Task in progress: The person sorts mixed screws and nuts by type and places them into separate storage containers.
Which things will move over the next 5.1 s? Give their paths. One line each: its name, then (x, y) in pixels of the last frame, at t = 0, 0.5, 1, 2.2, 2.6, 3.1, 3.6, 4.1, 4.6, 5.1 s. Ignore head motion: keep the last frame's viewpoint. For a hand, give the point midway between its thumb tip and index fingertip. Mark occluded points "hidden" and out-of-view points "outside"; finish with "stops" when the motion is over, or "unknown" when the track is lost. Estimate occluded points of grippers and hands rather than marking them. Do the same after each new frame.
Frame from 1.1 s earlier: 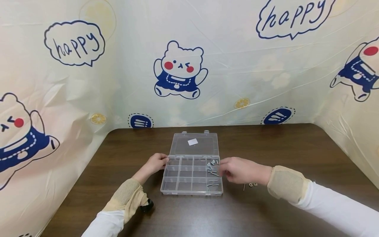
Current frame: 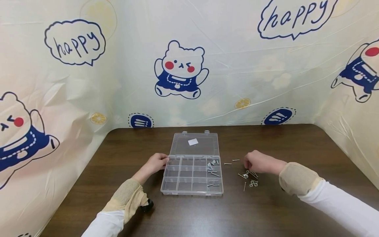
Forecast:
silver screw: (252, 174) (251, 173) (247, 170) (214, 177) (212, 183) stops
right hand: (245, 168) (247, 170) (244, 169) (212, 178) (213, 179) (224, 170) (235, 170) stops

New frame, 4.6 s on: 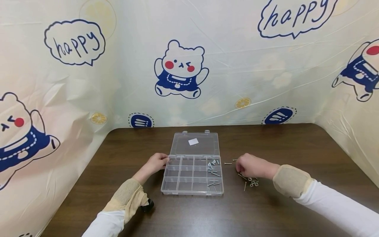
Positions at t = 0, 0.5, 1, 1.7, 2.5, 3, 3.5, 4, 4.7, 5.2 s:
silver screw: (242, 172) (239, 172) (226, 165) (212, 182) (215, 186) stops
silver screw: (228, 163) (228, 163) (228, 163) (228, 163) (228, 163) (228, 163) (227, 163) (226, 163) (206, 154) (199, 157)
right hand: (236, 172) (235, 172) (222, 168) (211, 182) (221, 164) (224, 162) (221, 164) (223, 164) (203, 156) (196, 157)

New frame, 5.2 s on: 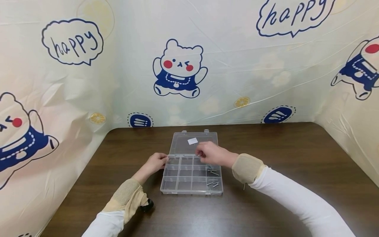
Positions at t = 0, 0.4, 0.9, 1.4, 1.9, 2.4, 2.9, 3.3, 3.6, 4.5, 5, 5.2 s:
silver screw: (234, 159) (234, 159) (234, 159) (234, 159) (232, 159) (229, 156) (212, 148) (198, 154) (198, 156) (202, 160) stops
right hand: (195, 156) (201, 157) (219, 156) (228, 158) (229, 160) (227, 158) (211, 150) (196, 155) (197, 155) (221, 160) (237, 159) (242, 160)

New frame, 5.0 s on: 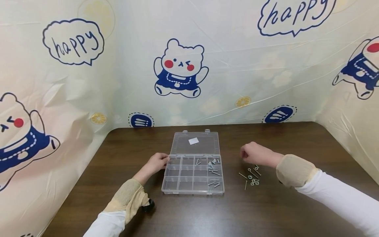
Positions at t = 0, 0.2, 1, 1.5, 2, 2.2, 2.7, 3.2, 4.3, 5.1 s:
silver screw: (256, 165) (256, 165) (254, 164) (252, 160) (246, 150) (239, 146) (219, 144) (201, 150) (201, 166) (201, 166)
right hand: (238, 159) (243, 160) (251, 165) (248, 162) (242, 153) (236, 150) (215, 148) (198, 152) (211, 160) (237, 165)

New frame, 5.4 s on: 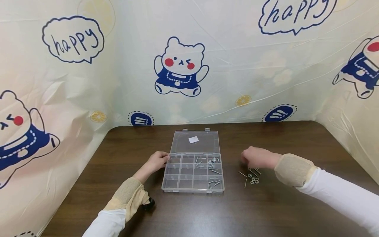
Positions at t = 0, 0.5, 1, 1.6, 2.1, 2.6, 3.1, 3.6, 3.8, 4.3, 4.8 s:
silver screw: (258, 171) (255, 170) (253, 167) (241, 159) (224, 149) (207, 149) (198, 156) (201, 162) stops
right hand: (244, 165) (252, 169) (251, 169) (239, 163) (222, 155) (204, 152) (195, 156) (206, 159) (212, 159) (220, 163) (234, 172)

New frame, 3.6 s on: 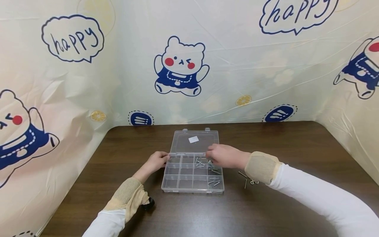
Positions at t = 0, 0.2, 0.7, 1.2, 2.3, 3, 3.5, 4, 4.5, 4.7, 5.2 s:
long silver screw: (242, 174) (242, 174) (242, 174) hidden (232, 171) (209, 165) (199, 166) (202, 171) stops
right hand: (206, 159) (212, 159) (220, 163) (234, 172) (231, 172) (207, 167) (196, 167) (198, 169) (213, 173) (219, 176) (230, 181)

